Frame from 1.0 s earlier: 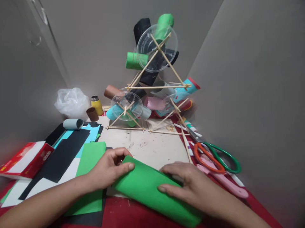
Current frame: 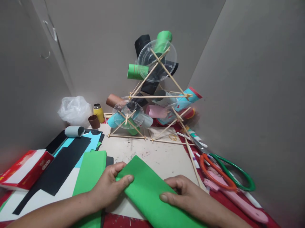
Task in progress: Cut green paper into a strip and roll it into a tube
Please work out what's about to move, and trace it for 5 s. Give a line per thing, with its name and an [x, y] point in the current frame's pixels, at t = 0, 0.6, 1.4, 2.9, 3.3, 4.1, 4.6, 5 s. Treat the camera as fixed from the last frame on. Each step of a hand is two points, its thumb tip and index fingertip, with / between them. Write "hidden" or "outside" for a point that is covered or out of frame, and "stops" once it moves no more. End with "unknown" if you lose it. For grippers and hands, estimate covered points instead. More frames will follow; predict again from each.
folded green paper sheet: [155, 196] [159, 195] [151, 163] hidden [146, 199] [149, 202] [149, 204] [147, 201]
left hand: [135, 177]/[138, 173] [127, 154]/[129, 156] [120, 155]/[120, 152] [117, 152]/[118, 154] [141, 217]/[138, 171] [144, 186]/[146, 198] [146, 188]/[151, 186] [144, 184]/[149, 179]
right hand: [160, 198]/[160, 205] [163, 196]/[165, 204] [201, 165]/[169, 158] unknown

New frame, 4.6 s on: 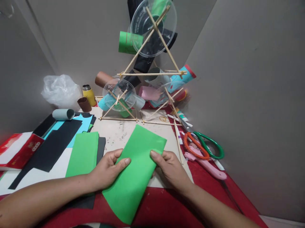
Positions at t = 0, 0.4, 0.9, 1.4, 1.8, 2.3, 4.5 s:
folded green paper sheet: [135, 172] [133, 170] [133, 167] [130, 161] [138, 163] [137, 197] [151, 158]
left hand: [132, 161]/[137, 159] [130, 157]/[136, 154] [127, 155]/[132, 150] [124, 149]/[128, 143] [130, 158]/[130, 155] [127, 160]/[126, 159] unknown
right hand: [150, 152]/[150, 169] [144, 158]/[147, 181] [138, 169]/[141, 193] [134, 182]/[140, 199] [147, 152]/[144, 162] [137, 175]/[150, 182] [163, 142]/[154, 150]

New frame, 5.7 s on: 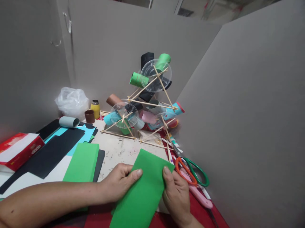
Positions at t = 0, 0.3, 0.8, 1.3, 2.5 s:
folded green paper sheet: [142, 193] [137, 191] [140, 206] [153, 178] [149, 142]
left hand: [143, 172]/[144, 187] [140, 166]/[140, 185] [152, 182]/[141, 196] [143, 170]/[139, 177] [137, 158]/[135, 176]
right hand: [162, 170]/[163, 185] [167, 166]/[163, 159] [155, 167]/[160, 178] [179, 154]/[182, 168] [205, 151]/[192, 156]

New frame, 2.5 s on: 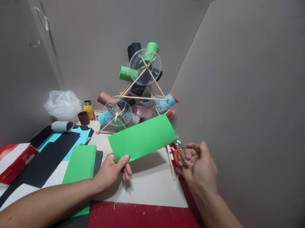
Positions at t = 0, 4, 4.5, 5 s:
folded green paper sheet: [142, 138] hidden hidden [137, 163]

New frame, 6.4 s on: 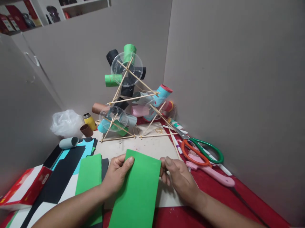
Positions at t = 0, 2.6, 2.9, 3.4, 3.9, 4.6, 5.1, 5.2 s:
folded green paper sheet: [137, 193] outside outside [147, 219] [144, 215] [124, 183] [131, 195] [133, 201]
left hand: [135, 159]/[138, 167] [133, 215]/[129, 217] [132, 203]/[129, 210] [112, 146]/[117, 149] [135, 177]/[134, 182] [111, 146]/[110, 147] [118, 157]/[117, 159] [123, 162]/[122, 164]

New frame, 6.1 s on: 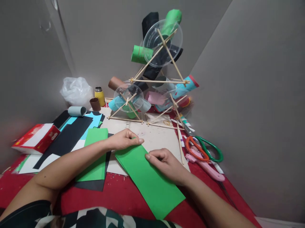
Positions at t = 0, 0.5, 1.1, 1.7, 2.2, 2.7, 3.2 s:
folded green paper sheet: [148, 181] [147, 182] [156, 172] [147, 154] [147, 158] [145, 159] [146, 156]
left hand: [146, 143]/[132, 148] [147, 146]/[136, 153] [132, 124]/[131, 130] [142, 140]/[146, 146] [145, 145]/[149, 149] [144, 142]/[144, 150] [144, 143]/[146, 148]
right hand: [145, 156]/[159, 165] [144, 153]/[155, 164] [156, 145]/[161, 155] [166, 136]/[157, 140] [163, 136]/[162, 148] [164, 134]/[162, 149] [162, 137]/[168, 152]

